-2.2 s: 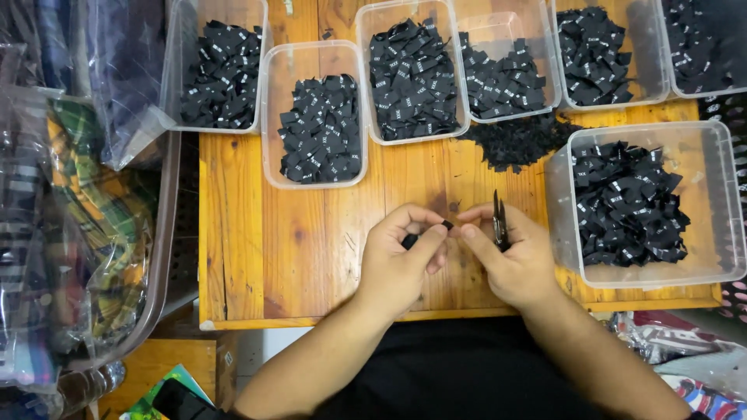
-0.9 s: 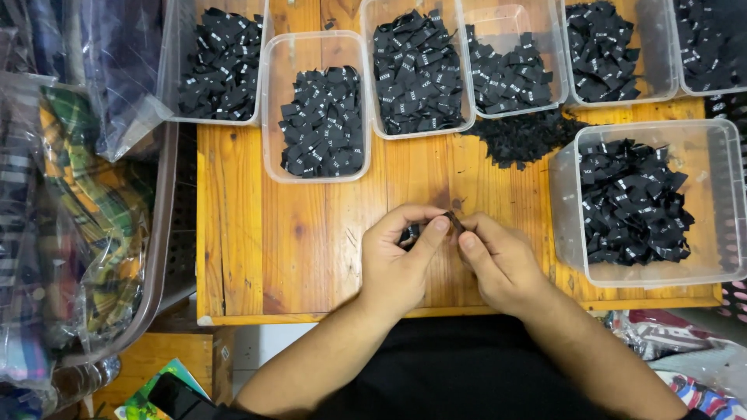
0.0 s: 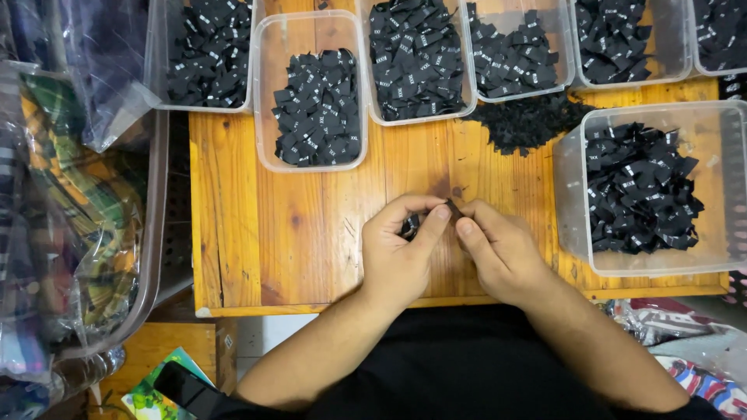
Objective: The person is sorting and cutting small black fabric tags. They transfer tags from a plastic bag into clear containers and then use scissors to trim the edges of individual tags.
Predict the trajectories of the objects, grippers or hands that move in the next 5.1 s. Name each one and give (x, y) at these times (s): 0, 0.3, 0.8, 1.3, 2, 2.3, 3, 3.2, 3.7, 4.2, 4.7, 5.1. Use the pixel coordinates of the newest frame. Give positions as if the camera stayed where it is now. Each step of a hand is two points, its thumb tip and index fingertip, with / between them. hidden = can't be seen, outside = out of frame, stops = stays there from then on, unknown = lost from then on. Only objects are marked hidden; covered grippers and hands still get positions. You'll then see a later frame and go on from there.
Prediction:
black thread snips: (455, 211) (453, 211) (502, 209) (510, 204) (504, 208) (480, 205) (458, 215) (458, 215) (456, 213) (459, 209) (483, 194) (482, 194)
small black fabric tag: (447, 204) (446, 203) (459, 210) (461, 210) (446, 213) (451, 206) (448, 207) (447, 207) (447, 206) (448, 205) (441, 201) (412, 189)
small bunch of black fabric tags: (409, 226) (408, 225) (417, 230) (425, 230) (413, 231) (410, 228) (406, 228) (406, 228) (407, 228) (406, 227) (397, 228) (362, 218)
left hand: (445, 205)/(445, 197) (442, 204)/(442, 196) (456, 213)/(460, 201) (467, 216)/(462, 201) (451, 214)/(440, 208) (448, 207)/(445, 198) (445, 206)/(444, 198) (447, 209)/(445, 201) (448, 208)/(445, 200) (448, 207)/(445, 201) (436, 204)/(430, 180) (422, 192)/(416, 178)
right hand: (466, 216)/(450, 234) (465, 215)/(451, 235) (475, 212)/(470, 203) (482, 203)/(475, 203) (473, 214)/(469, 207) (487, 211)/(458, 211) (467, 219)/(454, 236) (466, 219)/(456, 238) (465, 217)/(454, 236) (470, 211)/(456, 235) (494, 201)/(468, 197) (493, 203)/(467, 197)

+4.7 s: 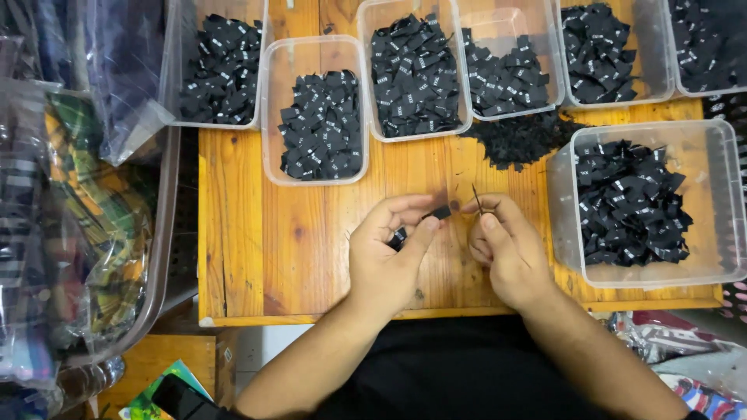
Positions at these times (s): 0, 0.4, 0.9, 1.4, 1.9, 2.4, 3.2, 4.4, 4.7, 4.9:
black thread snips: (480, 208) (479, 207) (477, 213) (485, 232) (464, 252) (467, 241) (480, 232) (491, 221) (480, 231) (478, 233)
small black fabric tag: (439, 213) (411, 202) hidden hidden hidden hidden hidden hidden hidden hidden
small bunch of black fabric tags: (397, 239) (363, 230) (401, 247) (432, 261) (416, 246) (424, 233) (441, 223) (420, 221) (415, 225) (413, 230)
small black fabric tag: hidden hidden hidden hidden hidden hidden hidden (450, 215) (432, 217) (431, 222)
left hand: (434, 216)/(428, 193) (420, 205)/(415, 191) (320, 158)/(324, 151) (442, 245)/(457, 220) (392, 225)/(436, 189) (402, 231)/(444, 193) (449, 233)/(462, 194) (431, 228)/(435, 209) (441, 219)/(436, 209) (449, 222)/(442, 210)
right hand: (490, 214)/(465, 210) (489, 216)/(464, 210) (488, 219)/(462, 213) (471, 236)/(459, 218) (425, 257)/(432, 231) (443, 240)/(444, 233) (456, 228)/(450, 226) (468, 211)/(461, 217) (452, 219)/(447, 223) (450, 227)/(447, 230)

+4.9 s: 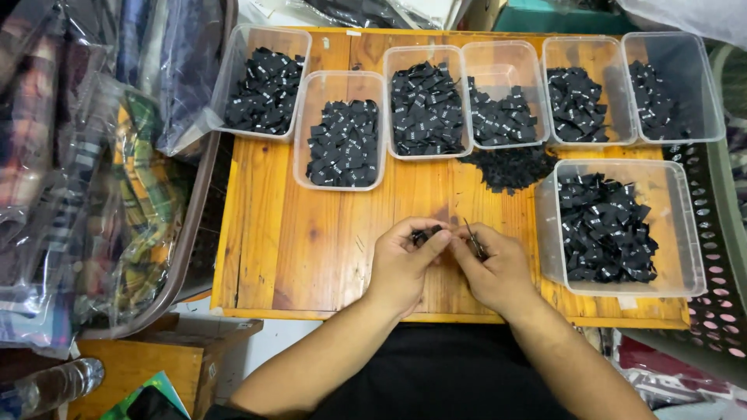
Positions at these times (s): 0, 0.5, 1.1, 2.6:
black thread snips: (475, 244) (485, 235) (491, 238) (450, 245)
small bunch of black fabric tags: (418, 238) (412, 235) (427, 253) (409, 252)
small black fabric tag: (434, 231) (431, 221) (451, 240) (437, 236)
left hand: (450, 231)/(445, 222) (434, 224)/(436, 226) (451, 244)/(454, 238) (437, 238)/(440, 237)
right hand: (450, 237)/(448, 240) (458, 229)/(456, 223) (460, 242)/(461, 234) (456, 243)/(446, 261)

